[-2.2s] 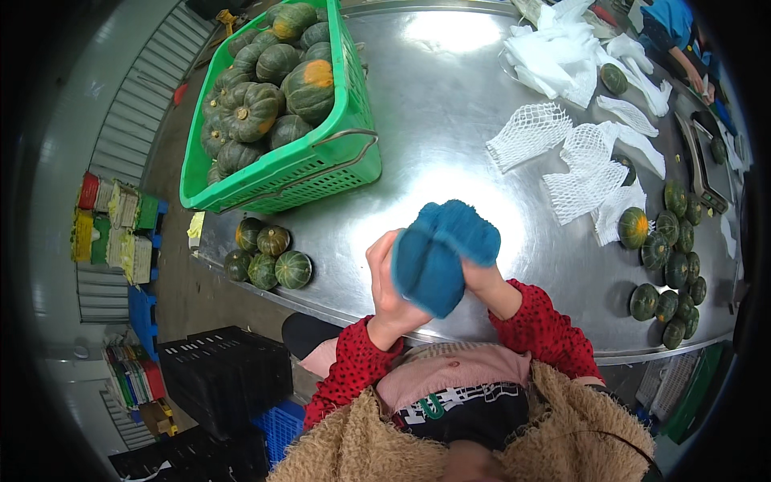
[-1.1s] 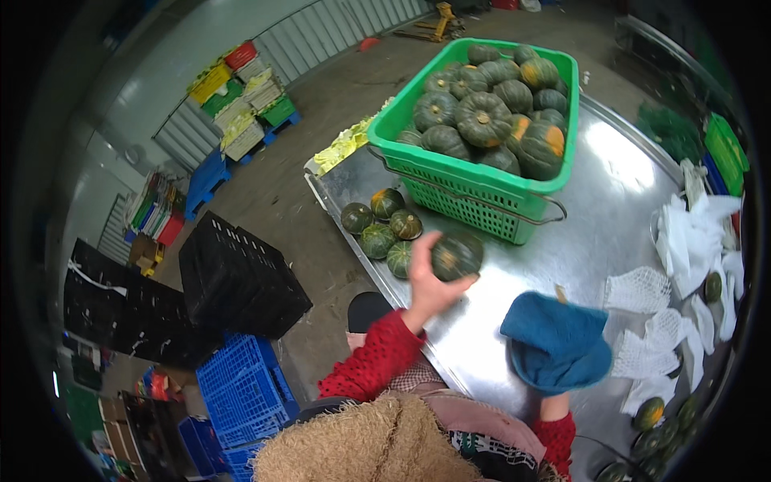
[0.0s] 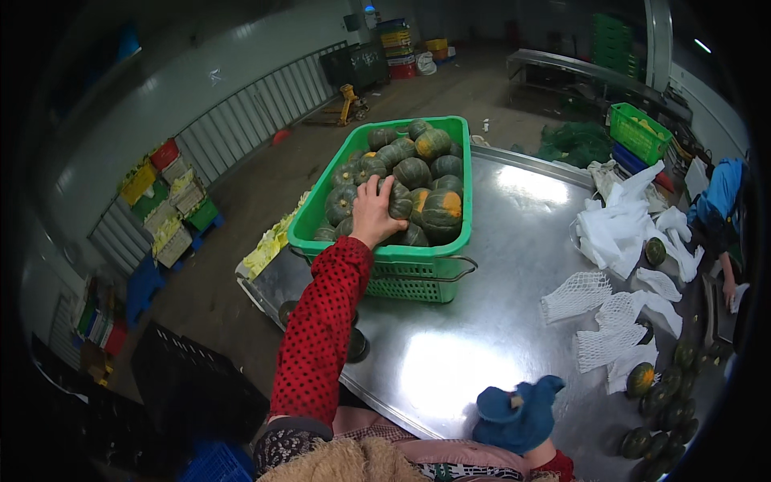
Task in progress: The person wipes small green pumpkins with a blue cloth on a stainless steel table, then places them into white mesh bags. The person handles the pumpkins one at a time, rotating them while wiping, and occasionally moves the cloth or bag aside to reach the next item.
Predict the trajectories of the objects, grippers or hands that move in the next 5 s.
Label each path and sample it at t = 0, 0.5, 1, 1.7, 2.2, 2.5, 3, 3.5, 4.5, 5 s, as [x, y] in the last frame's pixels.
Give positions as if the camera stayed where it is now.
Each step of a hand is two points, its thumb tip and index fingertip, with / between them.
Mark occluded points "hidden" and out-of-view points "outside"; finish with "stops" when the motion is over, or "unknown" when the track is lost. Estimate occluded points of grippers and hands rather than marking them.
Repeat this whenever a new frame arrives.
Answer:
blue cloth: [518, 416] [540, 346] [532, 351] [508, 357] [510, 349] [516, 351] [521, 343] [523, 342] [510, 372] [517, 337]
green pumpkin with pale stripes: [390, 201] [468, 327] [495, 348] [492, 359] [489, 361] [485, 356] [498, 369] [496, 356] [481, 352] [479, 357]
left hand: [402, 225]/[392, 180] [452, 326]/[458, 296] [497, 374]/[501, 325] [491, 392]/[503, 329] [493, 396]/[496, 331] [491, 394]/[486, 328] [496, 400]/[505, 337] [487, 378]/[477, 337] [445, 350]/[480, 343] [446, 346]/[484, 352]
right hand: [530, 383]/[494, 386] [528, 345]/[524, 324] [498, 355]/[506, 322] [523, 340]/[505, 335] [498, 361]/[498, 338] [505, 363]/[498, 338] [509, 358]/[506, 336] [512, 360]/[507, 328] [537, 329]/[504, 335] [524, 339]/[501, 334]

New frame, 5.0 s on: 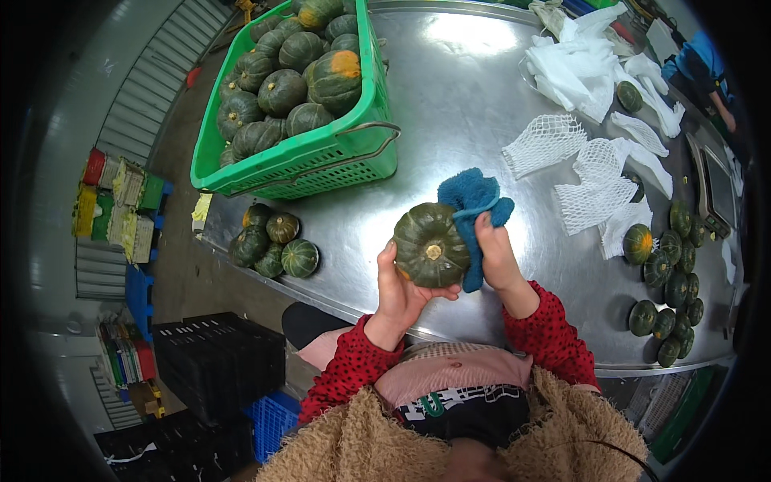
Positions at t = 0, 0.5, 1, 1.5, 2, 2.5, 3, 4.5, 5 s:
blue cloth: [475, 211] [465, 242] [618, 232] [442, 224] [501, 249] [492, 250] [516, 252] [508, 237] [506, 234]
green pumpkin with pale stripes: [431, 246] [399, 231] [632, 221] [669, 132] stops
large green pumpkin with orange patch: [336, 80] [336, 80] [336, 80] [336, 80] [336, 80] [342, 81] [315, 79] [449, 233] [453, 230]
left hand: [386, 241]/[440, 234] [407, 248]/[409, 223] [479, 282]/[476, 257] [422, 209]/[423, 198] [413, 151]/[400, 124] [351, 89]/[320, 63] [283, 89]/[283, 64] [430, 246]/[411, 195] [413, 227]/[423, 200]
right hand: [483, 213]/[454, 208] [431, 305]/[443, 250] [653, 245]/[635, 212] [481, 243]/[471, 227] [476, 246]/[466, 233] [453, 265]/[456, 252] [479, 252]/[471, 222] [466, 215]/[462, 193] [503, 202]/[478, 185]

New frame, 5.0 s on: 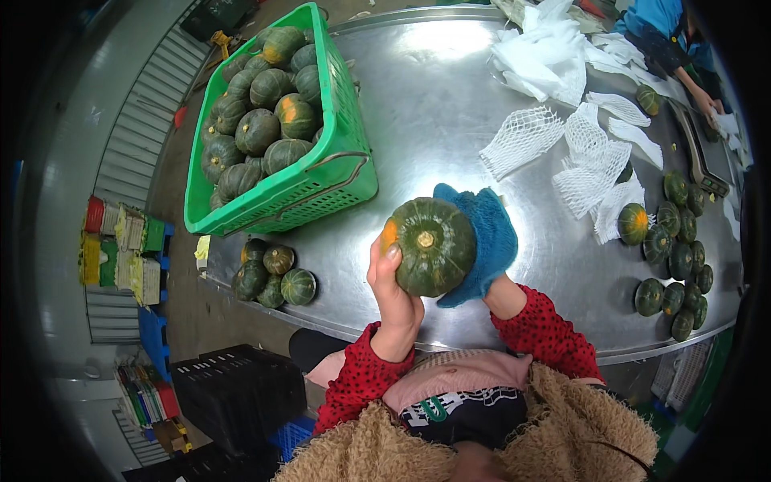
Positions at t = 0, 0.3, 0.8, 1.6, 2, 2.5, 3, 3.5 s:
blue cloth: [485, 241] [476, 254] [476, 241] [452, 224] [484, 249] [500, 264] [514, 278] [494, 265]
large green pumpkin with orange patch: [429, 246] [422, 241] [428, 251] [422, 262] [445, 279] [464, 275] [474, 265] [472, 287]
left hand: [388, 249]/[397, 220] [390, 244]/[393, 225] [380, 248]/[405, 228] [375, 275]/[401, 234] [450, 321]/[412, 247] [480, 312]/[434, 241] [486, 294]/[438, 236] [470, 308]/[454, 252]
right hand: [477, 209]/[450, 197] [439, 266]/[446, 204] [459, 260]/[454, 210] [450, 239]/[440, 208] [448, 260]/[435, 226] [459, 276]/[460, 236] [471, 288]/[487, 237] [465, 272]/[463, 249]

